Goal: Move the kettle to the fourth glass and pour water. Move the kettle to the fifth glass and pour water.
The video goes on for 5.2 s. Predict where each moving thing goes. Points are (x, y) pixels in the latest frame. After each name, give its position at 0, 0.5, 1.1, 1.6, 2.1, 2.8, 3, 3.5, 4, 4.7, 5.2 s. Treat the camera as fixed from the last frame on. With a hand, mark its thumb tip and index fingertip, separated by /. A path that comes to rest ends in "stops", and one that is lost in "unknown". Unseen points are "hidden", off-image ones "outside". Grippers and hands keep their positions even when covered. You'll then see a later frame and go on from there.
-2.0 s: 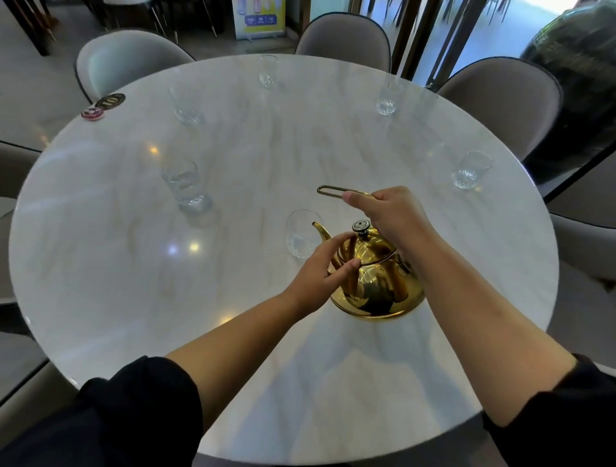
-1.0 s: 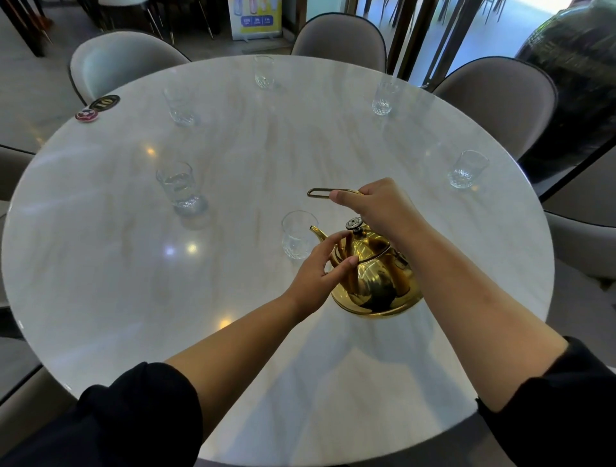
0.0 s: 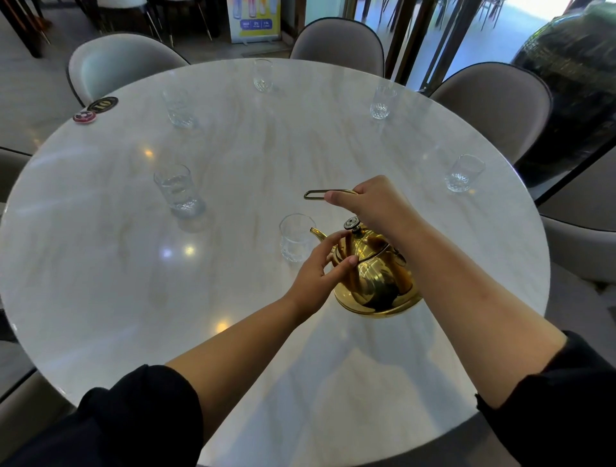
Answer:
gold metal kettle: (372, 270) (373, 268) (372, 268) (372, 273) (376, 299) outside outside outside hidden outside outside
left hand: (362, 253)/(355, 227) (362, 251)/(355, 226) (363, 251)/(355, 225) (363, 257)/(353, 231) (368, 289)/(365, 255) outside/(451, 428) outside outside unknown
right hand: (325, 189)/(354, 212) (323, 190)/(357, 209) (321, 192)/(355, 208) (337, 194)/(370, 219) (381, 236)/(408, 274) outside outside unknown

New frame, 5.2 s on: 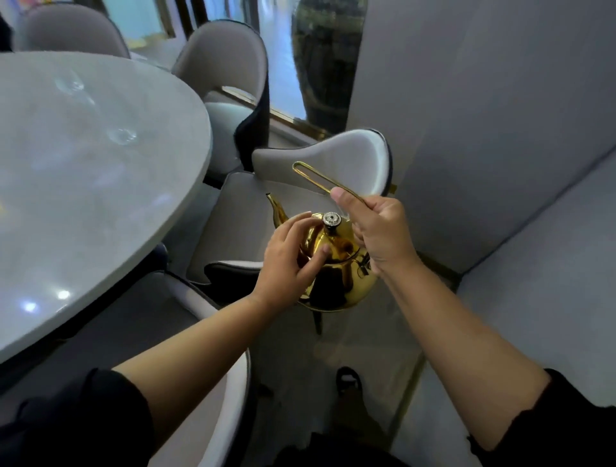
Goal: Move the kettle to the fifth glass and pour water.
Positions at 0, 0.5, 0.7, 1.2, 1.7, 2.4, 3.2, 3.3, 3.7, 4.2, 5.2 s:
gold metal kettle: (332, 259) (295, 180) (274, 169) (210, 117) (177, 99) (160, 88) (157, 85) (156, 84) (154, 82) stops
left hand: (329, 244)/(323, 219) (283, 179)/(267, 162) (264, 171)/(248, 154) (205, 118)/(191, 108) (169, 100)/(157, 93) (149, 84)/(137, 82) (142, 83)/(133, 80) (141, 82)/(132, 79) (139, 80)/(130, 78) (137, 78)/(130, 75) (134, 74)/(126, 73)
right hand: (335, 188)/(361, 225) (276, 120)/(307, 141) (250, 116)/(281, 131) (184, 72)/(209, 86) (139, 56)/(167, 65) (105, 46)/(133, 51) (95, 51)/(123, 51) (93, 51)/(121, 53) (90, 52)/(118, 50) (90, 53)/(118, 55) (88, 54)/(115, 57)

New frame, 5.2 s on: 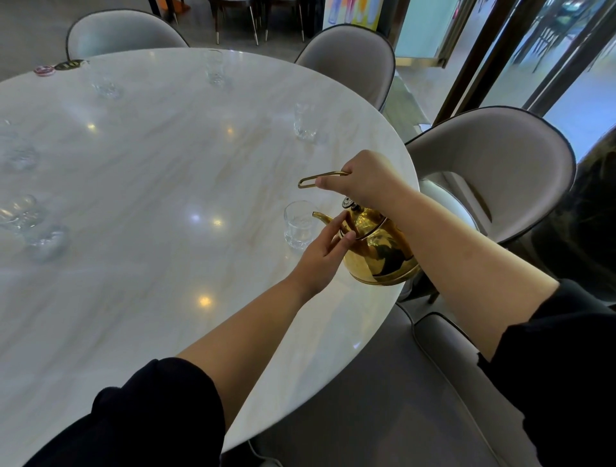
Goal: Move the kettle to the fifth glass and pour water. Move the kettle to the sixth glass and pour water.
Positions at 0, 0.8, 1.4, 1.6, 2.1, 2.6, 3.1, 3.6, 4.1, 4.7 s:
gold metal kettle: (374, 243) (376, 245) (375, 262) (379, 277) outside outside outside outside outside outside
left hand: (354, 227)/(349, 206) (356, 229)/(350, 209) (371, 240)/(358, 220) (378, 258)/(365, 235) (517, 443)/(484, 382) outside outside outside outside outside/(598, 245)
right hand: (317, 176)/(349, 194) (320, 176)/(356, 193) (358, 188)/(383, 222) (382, 209)/(402, 251) (579, 409)/outside outside outside outside outside outside

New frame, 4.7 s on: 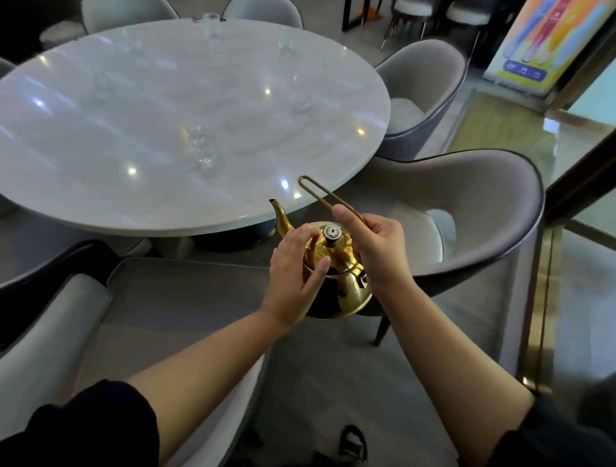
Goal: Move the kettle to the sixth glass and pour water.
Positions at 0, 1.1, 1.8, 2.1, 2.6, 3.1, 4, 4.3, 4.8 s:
gold metal kettle: (329, 269) (486, 138) (484, 95) (471, 93) (448, 69) (409, 49) (357, 35) (350, 37) (349, 34)
left hand: (329, 256)/(319, 229) (479, 132)/(461, 119) (476, 91)/(455, 87) (463, 87)/(443, 82) (438, 66)/(421, 65) (403, 49)/(386, 48) (353, 38)/(335, 34) (347, 38)/(330, 36) (345, 36)/(328, 34)
right hand: (335, 209)/(357, 241) (494, 88)/(506, 110) (481, 53)/(487, 71) (466, 55)/(472, 72) (439, 39)/(447, 49) (396, 19)/(408, 25) (331, 10)/(346, 12) (323, 17)/(333, 23) (320, 18)/(333, 19)

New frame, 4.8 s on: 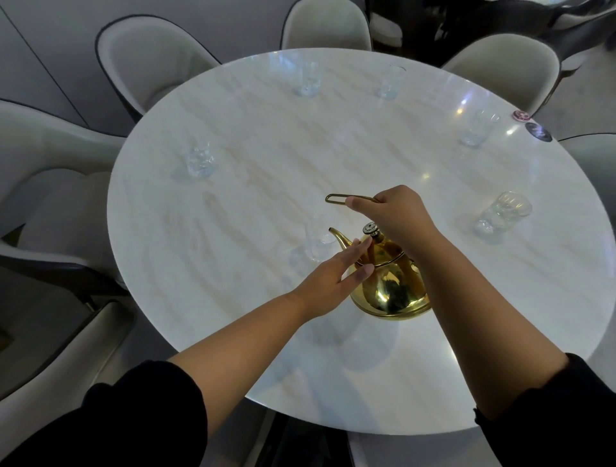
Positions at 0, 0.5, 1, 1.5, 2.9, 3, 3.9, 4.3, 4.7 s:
gold metal kettle: (387, 272) (394, 269) (397, 266) (398, 264) (399, 264) (399, 264) (394, 273) (391, 291) (431, 327)
left hand: (373, 263)/(372, 233) (376, 261)/(376, 230) (378, 259)/(378, 228) (377, 258)/(377, 228) (374, 259)/(375, 231) (374, 259)/(375, 231) (377, 263)/(378, 236) (386, 282)/(383, 254) (423, 321)/(419, 283)
right hand: (348, 196)/(373, 222) (346, 193)/(369, 220) (345, 194)/(372, 219) (341, 196)/(371, 219) (337, 200)/(371, 221) (338, 200)/(374, 220) (352, 202)/(378, 230) (385, 222)/(413, 256) (442, 258)/(460, 298)

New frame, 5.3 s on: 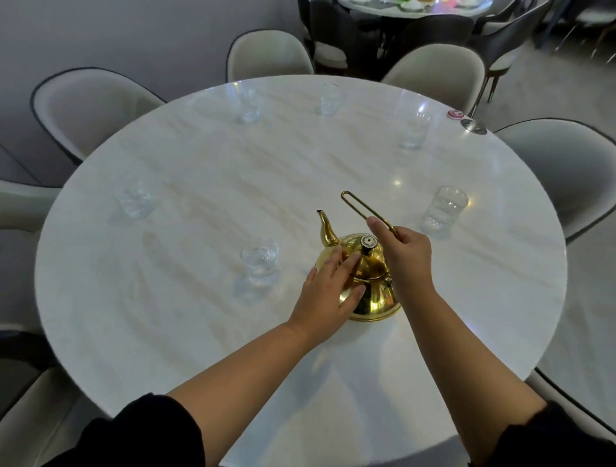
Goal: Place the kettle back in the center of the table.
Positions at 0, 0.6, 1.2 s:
gold metal kettle: (362, 275) (328, 188) (320, 177)
left hand: (364, 281)/(359, 249) (339, 189)/(327, 170) (330, 178)/(319, 161)
right hand: (369, 218)/(392, 251) (335, 146)/(354, 166) (321, 134)/(334, 155)

